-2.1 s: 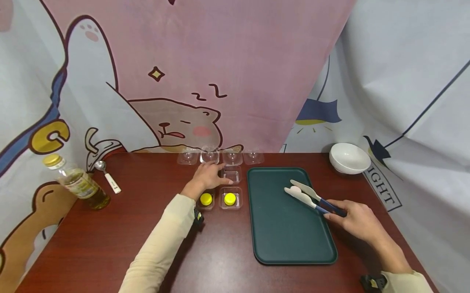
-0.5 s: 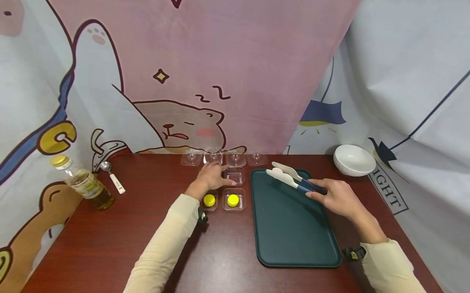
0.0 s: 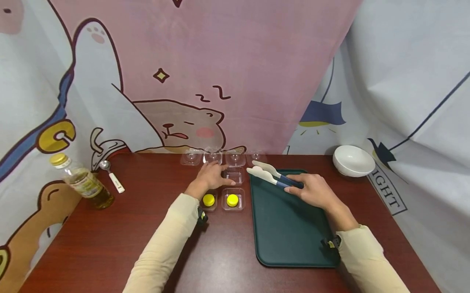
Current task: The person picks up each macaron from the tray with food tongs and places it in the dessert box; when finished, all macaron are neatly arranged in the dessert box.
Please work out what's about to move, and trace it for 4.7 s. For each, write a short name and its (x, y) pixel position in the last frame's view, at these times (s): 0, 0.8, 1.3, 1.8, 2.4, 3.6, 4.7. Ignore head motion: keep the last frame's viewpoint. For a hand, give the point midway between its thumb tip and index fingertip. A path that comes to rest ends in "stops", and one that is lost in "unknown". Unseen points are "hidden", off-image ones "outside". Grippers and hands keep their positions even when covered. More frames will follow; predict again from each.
blue food tongs with white tips: (291, 184) (276, 181) (270, 181) (268, 182) (267, 183) (265, 184) (308, 183)
pink macaron: (257, 169) (245, 168) (241, 168) (239, 172) (238, 173) (237, 175) (234, 176)
right hand: (291, 183) (277, 180) (272, 180) (269, 183) (268, 184) (267, 185) (312, 183)

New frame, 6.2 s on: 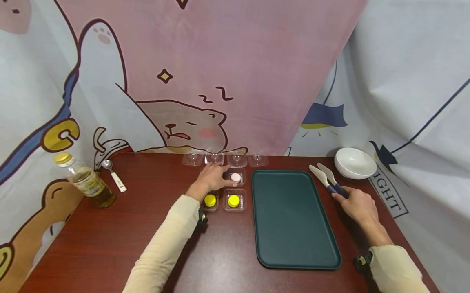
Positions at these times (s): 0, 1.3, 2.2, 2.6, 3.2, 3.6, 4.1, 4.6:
right hand: (342, 192) (340, 198) (319, 173) (290, 163) (275, 156) (273, 158) (272, 159) (279, 160)

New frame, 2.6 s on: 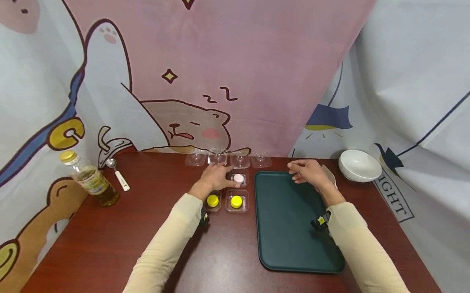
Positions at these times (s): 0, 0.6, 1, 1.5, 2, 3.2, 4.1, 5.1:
clear plastic dome lid: (261, 160) (261, 160) (261, 160) (261, 160) (268, 161) (252, 158) (246, 159) (244, 161)
left hand: (241, 176) (241, 176) (242, 176) (241, 176) (241, 176) (240, 160) (244, 160) (246, 161)
right hand: (294, 164) (279, 157) (276, 159) (276, 160) (283, 161) (268, 160) (260, 157) (260, 159)

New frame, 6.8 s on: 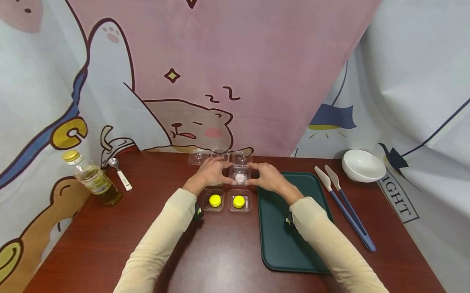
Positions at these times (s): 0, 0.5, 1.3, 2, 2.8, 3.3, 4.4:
left hand: (239, 173) (239, 175) (241, 176) (239, 172) (212, 172) stops
right hand: (251, 173) (251, 175) (252, 177) (253, 176) (259, 153) (261, 155) (255, 157)

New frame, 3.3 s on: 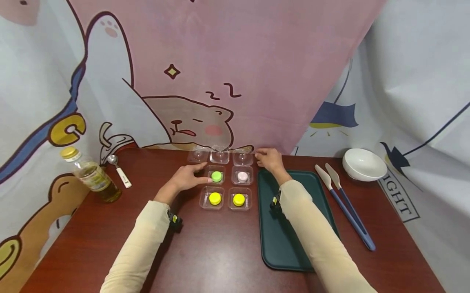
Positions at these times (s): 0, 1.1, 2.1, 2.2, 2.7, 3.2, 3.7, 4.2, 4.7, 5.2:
clear plastic dome lid: (243, 158) (242, 158) (233, 156) (230, 156) (222, 157) (222, 159) (222, 157) (222, 156) (219, 157) (220, 160)
left hand: (214, 172) (214, 173) (215, 173) (215, 173) (215, 173) (213, 159) stops
right hand: (261, 153) (256, 156) (248, 155) (246, 155) (238, 158) (238, 161) (239, 159) (235, 160) (230, 163) (230, 163)

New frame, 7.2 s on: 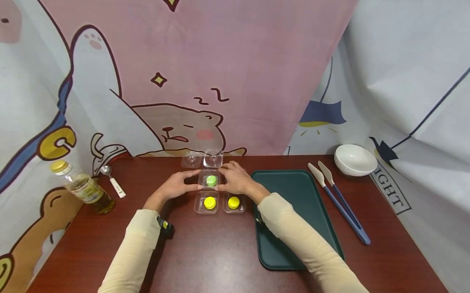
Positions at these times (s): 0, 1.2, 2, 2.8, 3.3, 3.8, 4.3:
left hand: (206, 178) (207, 177) (207, 178) (189, 170) (182, 165) (187, 164) (187, 165)
right hand: (221, 179) (221, 178) (221, 179) (230, 164) (246, 185) (247, 201) (246, 200)

